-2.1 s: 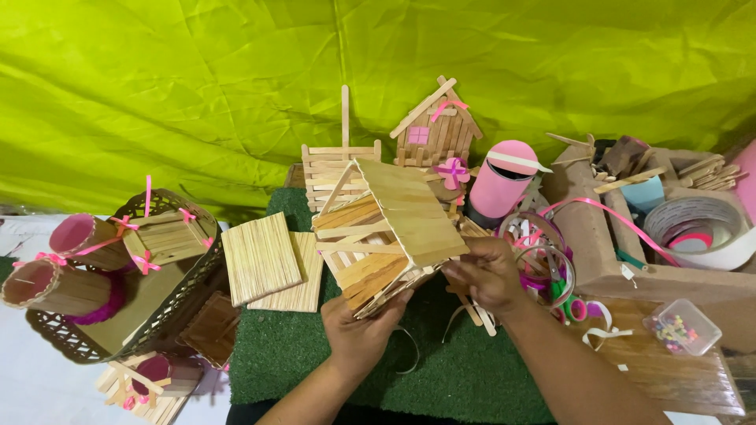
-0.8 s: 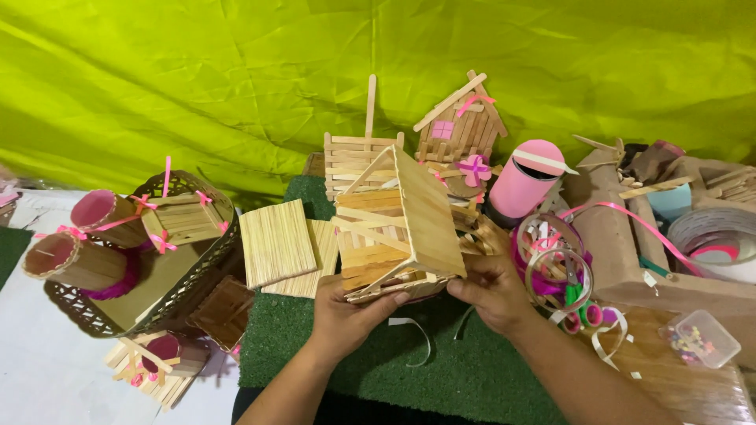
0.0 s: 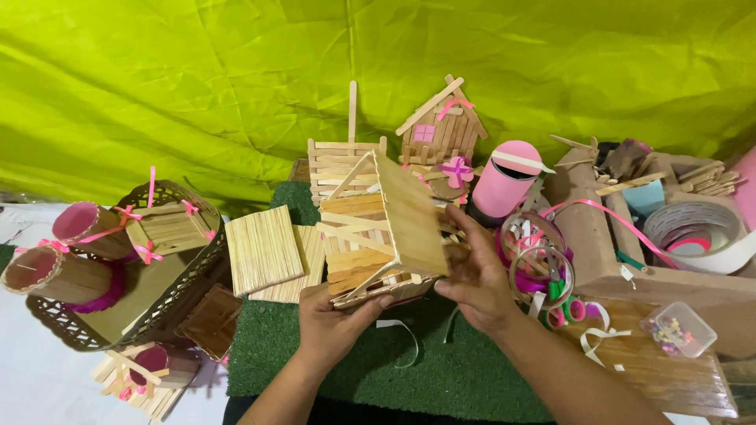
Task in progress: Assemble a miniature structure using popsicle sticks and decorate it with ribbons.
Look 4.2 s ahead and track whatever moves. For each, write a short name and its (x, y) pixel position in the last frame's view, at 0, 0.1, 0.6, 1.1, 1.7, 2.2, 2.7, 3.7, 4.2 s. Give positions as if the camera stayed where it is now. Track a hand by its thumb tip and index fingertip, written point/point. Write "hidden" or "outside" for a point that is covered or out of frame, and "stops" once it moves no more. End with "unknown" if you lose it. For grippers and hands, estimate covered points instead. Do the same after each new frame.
left hand: (387, 301)/(379, 284) (387, 302)/(379, 284) (362, 354)/(323, 346) (428, 293)/(413, 279) (431, 282)/(420, 275) (428, 281)/(419, 280) (428, 287)/(420, 285) stops
right hand: (437, 286)/(451, 213) (433, 285)/(450, 212) (430, 284)/(432, 243) (428, 285)/(433, 235) (429, 283)/(432, 236) (431, 284)/(433, 245) (443, 279)/(429, 238) (441, 289)/(422, 273) (442, 289)/(421, 273)

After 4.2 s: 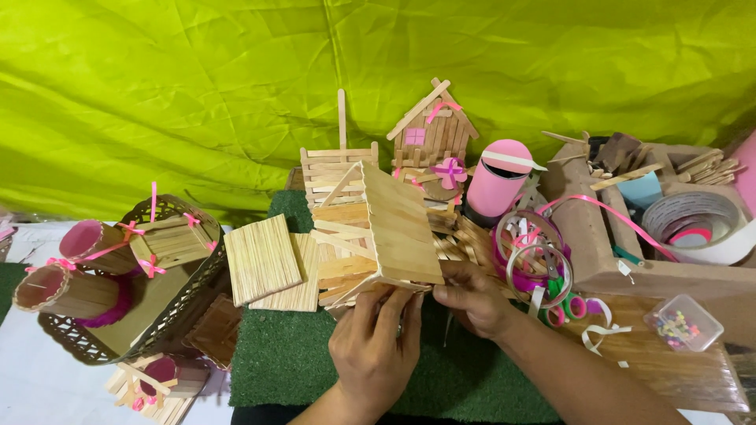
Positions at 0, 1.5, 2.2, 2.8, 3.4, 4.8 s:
right hand: (435, 292)/(414, 277) (433, 291)/(437, 280) (436, 292)/(430, 289) (425, 296)/(429, 292) (437, 295)/(432, 290) (429, 294)/(443, 239)

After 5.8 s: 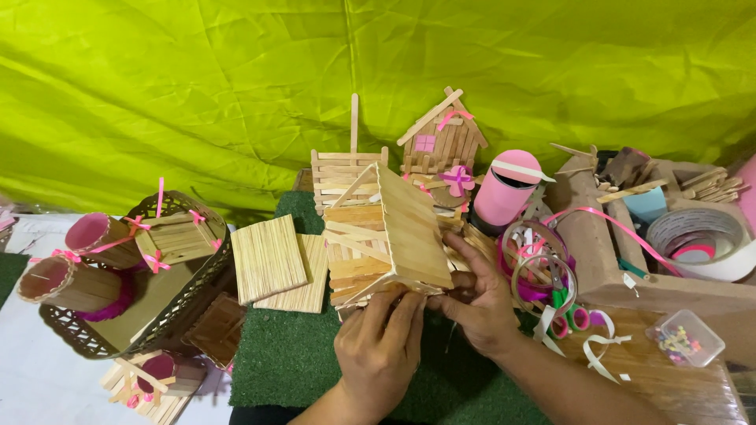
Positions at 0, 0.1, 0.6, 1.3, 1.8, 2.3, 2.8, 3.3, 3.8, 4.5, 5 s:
left hand: (420, 299)/(419, 294) (420, 299)/(419, 294) (405, 301)/(419, 289) (407, 301)/(418, 290) (407, 302)/(415, 294) (406, 303)/(416, 292) (417, 304)/(420, 298) (425, 310)/(424, 298) (424, 308)/(420, 291) (419, 318)/(420, 290) (413, 315)/(411, 301)

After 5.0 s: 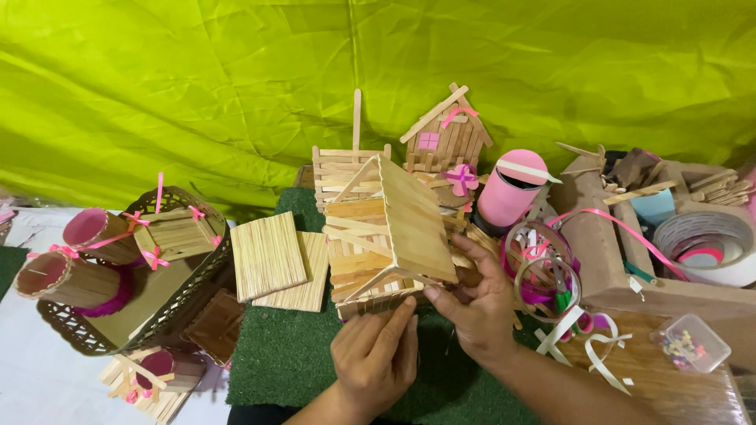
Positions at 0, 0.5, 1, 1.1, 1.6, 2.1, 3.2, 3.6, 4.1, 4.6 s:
left hand: (414, 316)/(412, 301) (412, 300)/(415, 287) (406, 314)/(410, 292) (405, 320)/(408, 301) (339, 311)/(324, 292) (352, 311)/(347, 293) (392, 308)/(386, 288) (399, 298)/(389, 278) (412, 291)/(399, 281) (407, 284)/(403, 270)
right hand: (429, 291)/(455, 239) (431, 292)/(453, 239) (433, 294)/(456, 242) (433, 294)/(457, 241) (432, 295)/(456, 245) (432, 296)/(454, 247) (423, 297)/(451, 232) (424, 294)/(454, 231) (413, 289)/(458, 230) (412, 282)/(455, 232)

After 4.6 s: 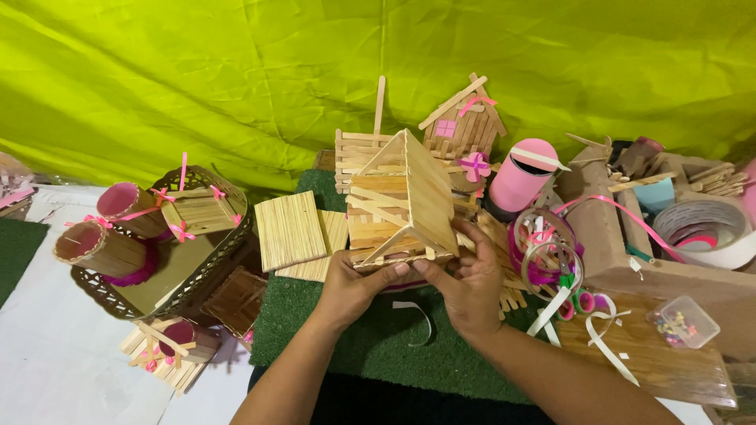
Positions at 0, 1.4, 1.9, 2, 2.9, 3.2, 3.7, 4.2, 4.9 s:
left hand: (413, 265)/(410, 252) (411, 272)/(404, 262) (418, 270)/(404, 257) (418, 270)/(405, 258) (413, 271)/(402, 258) (412, 273)/(401, 261) (383, 286)/(360, 264) (388, 281)/(358, 260) (383, 280)/(364, 271)
right hand: (418, 264)/(460, 218) (426, 272)/(458, 224) (433, 266)/(465, 219) (436, 264)/(467, 217) (436, 280)/(455, 234) (494, 265)/(508, 236) (491, 279)/(484, 274) (404, 290)/(443, 274) (411, 277)/(448, 298)

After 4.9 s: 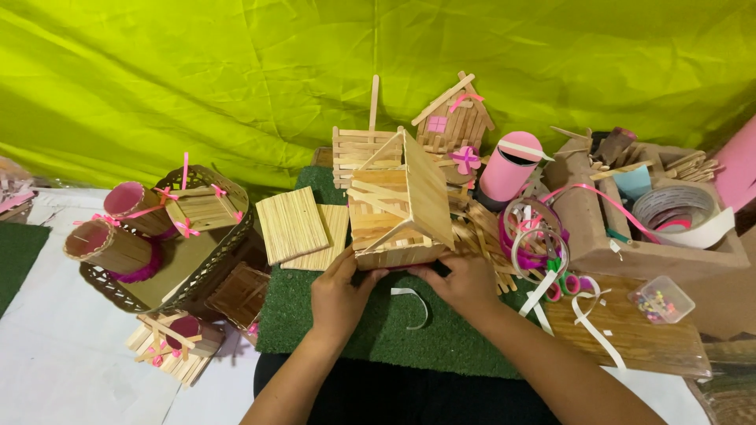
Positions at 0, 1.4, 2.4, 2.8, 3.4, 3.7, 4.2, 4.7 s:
left hand: (383, 271)/(364, 263) (365, 272)/(358, 264) (366, 274)/(357, 267) (366, 273)/(357, 267) (366, 273)/(354, 261) (366, 274)/(357, 265) (365, 274)/(347, 257) (363, 267)/(347, 256)
right hand: (411, 267)/(448, 286) (424, 271)/(428, 266) (425, 271)/(432, 262) (425, 271)/(431, 260) (421, 270)/(424, 264) (421, 269)/(422, 262) (483, 231)/(479, 217) (491, 233)/(486, 225)

